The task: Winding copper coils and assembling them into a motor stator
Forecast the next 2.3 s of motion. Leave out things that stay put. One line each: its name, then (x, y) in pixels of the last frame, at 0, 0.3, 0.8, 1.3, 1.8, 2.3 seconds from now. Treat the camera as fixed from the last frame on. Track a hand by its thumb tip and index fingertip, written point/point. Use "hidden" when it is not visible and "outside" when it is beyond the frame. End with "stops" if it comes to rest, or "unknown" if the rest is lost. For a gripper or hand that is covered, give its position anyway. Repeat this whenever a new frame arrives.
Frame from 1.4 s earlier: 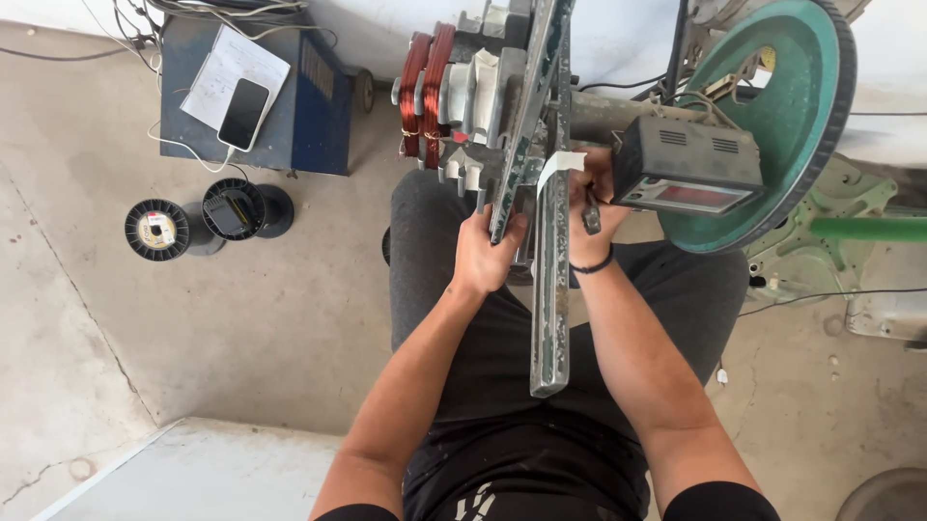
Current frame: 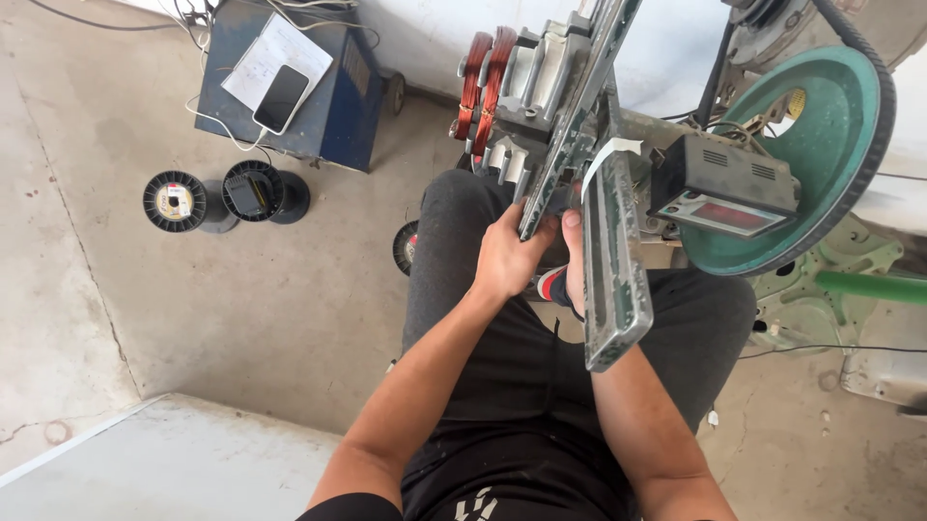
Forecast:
bundle of copper wire coils: (484, 93) (484, 93) (481, 110) (472, 107) (428, 125) (423, 274)
metal wrench: hidden hidden (584, 315) (590, 337) (572, 365) (545, 352)
left hand: (559, 225)/(542, 226) (490, 203)/(507, 205) (488, 109)/(491, 103) (475, 93)/(486, 84) (387, 102)/(394, 80) (415, 279)/(399, 273)
right hand: (560, 204)/(575, 197) (557, 246)/(561, 239) (583, 336)/(583, 330) (597, 356)/(600, 346) (589, 391)/(592, 381) (555, 381)/(566, 360)

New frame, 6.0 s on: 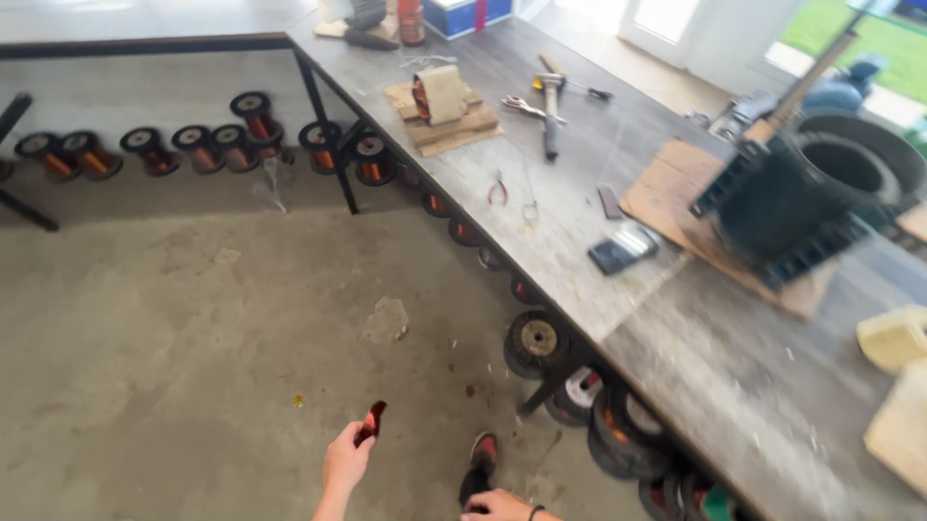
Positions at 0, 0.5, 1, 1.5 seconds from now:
bundle of copper wire coils: (372, 421) (320, 455) (321, 169) (393, 86)
left hand: (370, 440)/(369, 433) (330, 452)/(323, 454) (316, 178)/(318, 177) (385, 84)/(385, 82)
right hand: (459, 505)/(460, 499) (462, 372)/(469, 370) (412, 241)/(417, 238) (424, 145)/(425, 149)

